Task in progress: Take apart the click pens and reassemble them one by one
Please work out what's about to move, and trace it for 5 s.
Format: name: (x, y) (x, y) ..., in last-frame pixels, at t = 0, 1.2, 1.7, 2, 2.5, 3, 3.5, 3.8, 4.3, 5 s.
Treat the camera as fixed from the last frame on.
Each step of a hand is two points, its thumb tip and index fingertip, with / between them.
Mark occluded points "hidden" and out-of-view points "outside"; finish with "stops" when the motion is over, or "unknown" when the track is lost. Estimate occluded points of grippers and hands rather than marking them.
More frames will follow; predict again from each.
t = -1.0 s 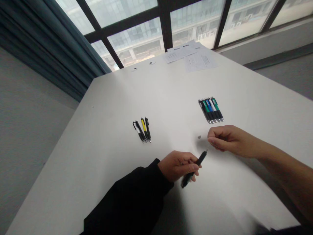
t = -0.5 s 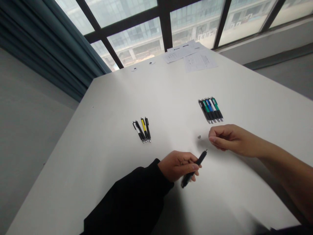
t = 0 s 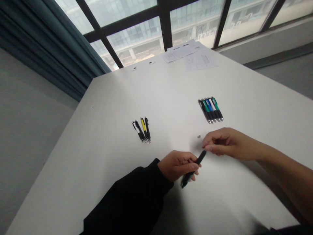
black click pen: (194, 168) (193, 168) (192, 167) (191, 169) (192, 170) (193, 168) (193, 169) (193, 172) (188, 154) (205, 146)
silver pen tip cone: (199, 136) (207, 147) (205, 149) hidden hidden hidden (205, 149) (195, 142) (179, 132) hidden
left hand: (202, 167)/(199, 169) (201, 166)/(199, 168) (198, 164)/(199, 169) (199, 166)/(198, 171) (199, 167)/(198, 171) (199, 166)/(198, 170) (200, 166)/(198, 170) (202, 171)/(197, 169) (187, 146)/(189, 147) (203, 165)/(202, 168)
right hand: (205, 149)/(206, 152) (208, 152)/(202, 144) (206, 154)/(202, 149) (203, 154)/(205, 154) (202, 156)/(207, 158) (202, 151)/(212, 158) (202, 152)/(205, 153) (199, 150)/(214, 156) (199, 185)/(185, 172) (214, 125)/(205, 133)

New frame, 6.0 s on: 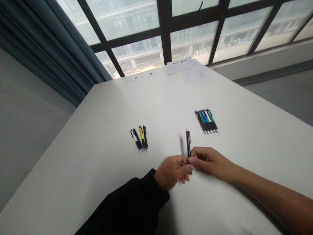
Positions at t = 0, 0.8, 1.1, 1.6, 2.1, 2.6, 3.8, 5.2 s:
black click pen: (189, 146) (184, 147) (179, 148) (196, 126) (198, 123) stops
black click pen: (146, 138) (146, 138) (146, 138) (146, 138) (146, 138) (146, 138) (145, 136) (181, 142)
silver pen tip cone: hidden (190, 163) hidden hidden hidden hidden (203, 133) (203, 133)
silver pen tip cone: (147, 150) (147, 150) (147, 150) (147, 150) (147, 150) (147, 150) hidden (164, 146)
left hand: (197, 165)/(191, 171) (196, 154)/(189, 163) (195, 153)/(189, 162) (194, 158)/(189, 165) (195, 160)/(189, 166) (195, 160)/(190, 167) (149, 143)/(145, 144) (167, 144)/(166, 145)
right hand: (188, 162)/(197, 165) (190, 167)/(193, 171) (191, 161)/(195, 168) (200, 137)/(205, 142) (201, 134)/(206, 138) (203, 134)/(206, 139) (197, 147)/(206, 154) (198, 138)/(198, 139)

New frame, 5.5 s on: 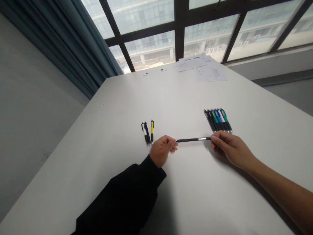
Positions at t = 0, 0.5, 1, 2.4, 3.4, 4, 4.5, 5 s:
black click pen: (194, 140) (193, 140) (193, 142) (181, 158) (181, 158) (181, 157) (181, 155) (180, 153)
silver pen tip cone: (176, 141) (175, 142) hidden (202, 162) (201, 156) (202, 157) (201, 154) (202, 153)
left hand: (177, 138)/(175, 144) (176, 138)/(176, 149) (175, 137)/(175, 153) (199, 162)/(189, 160) (195, 154)/(196, 168) (194, 154)/(198, 163) (196, 156)/(199, 152) (194, 154)/(197, 150)
right hand: (211, 137)/(213, 146) (210, 137)/(218, 151) (211, 137)/(218, 152) (201, 159)/(210, 174) (200, 156)/(199, 161) (201, 159)/(203, 158) (200, 155)/(200, 159) (202, 156)/(200, 154)

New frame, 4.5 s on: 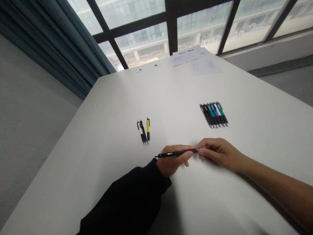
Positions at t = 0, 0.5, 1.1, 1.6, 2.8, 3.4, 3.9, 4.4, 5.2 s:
black click pen: (177, 153) (176, 152) (172, 148) (169, 146) (161, 146) (162, 145) (166, 148) (166, 148) (171, 152)
silver pen tip cone: (198, 151) (199, 149) (201, 147) (198, 140) (195, 138) stops
thin pen ink refill: hidden hidden (196, 147) (193, 146) (187, 147) (188, 147) (193, 148) (196, 144) (195, 141)
left hand: (193, 153)/(196, 148) (191, 151)/(194, 147) (187, 147)/(190, 145) (184, 145)/(184, 145) (182, 146)/(176, 147) (182, 146)/(177, 146) (188, 148)/(183, 148) (187, 146)/(183, 146) (195, 154)/(185, 150)
right hand: (197, 152)/(197, 155) (199, 152)/(197, 150) (199, 151)/(202, 149) (201, 146)/(201, 146) (203, 146)/(204, 148) (201, 141)/(200, 142) (199, 151)/(196, 149) (205, 144)/(204, 147) (199, 150)/(197, 151)

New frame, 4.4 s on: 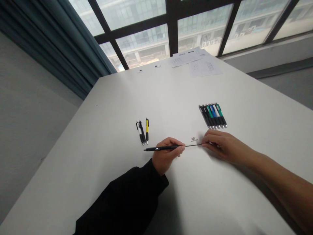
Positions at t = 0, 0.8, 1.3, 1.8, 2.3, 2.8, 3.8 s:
black click pen: (164, 148) (170, 152) (176, 155) (187, 150) (186, 148) (186, 148) (189, 151)
left hand: (185, 147)/(182, 146) (193, 155)/(183, 150) (197, 164)/(188, 152) (188, 154)/(188, 149) (187, 152)/(189, 147) (185, 152)/(188, 147) (188, 155)/(192, 152)
right hand: (204, 145)/(202, 147) (197, 150)/(195, 152) (193, 157)/(194, 157) (201, 144)/(201, 145) (205, 140)/(202, 138) (204, 146)/(205, 146) (205, 146)/(203, 143)

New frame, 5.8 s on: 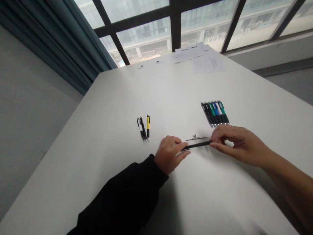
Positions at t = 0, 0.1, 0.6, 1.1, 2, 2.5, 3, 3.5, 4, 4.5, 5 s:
black click pen: (194, 146) (194, 146) (176, 130) (181, 135) (184, 139) (191, 143) (193, 144) (194, 148) (193, 145) (183, 132) (189, 142)
thin pen ink refill: (196, 139) (196, 139) (196, 141) (212, 123) (217, 128) (210, 138) (211, 138) (211, 138) (212, 138) (185, 117) (202, 129)
left hand: (189, 152)/(188, 145) (188, 150)/(189, 145) (176, 137)/(178, 132) (177, 140)/(180, 140) (179, 143)/(183, 141) (184, 147)/(191, 144) (185, 147)/(190, 146) (187, 151)/(191, 149) (188, 150)/(191, 149) (182, 141)/(184, 140) (184, 151)/(187, 151)
right hand: (212, 145)/(215, 147) (211, 147)/(210, 145) (207, 141)/(208, 143) (224, 129)/(226, 127) (233, 125)/(232, 123) (212, 141)/(212, 140) (212, 142)/(213, 143) (211, 146)/(212, 146) (213, 141)/(214, 142) (201, 141)/(199, 136) (214, 132)/(213, 133)

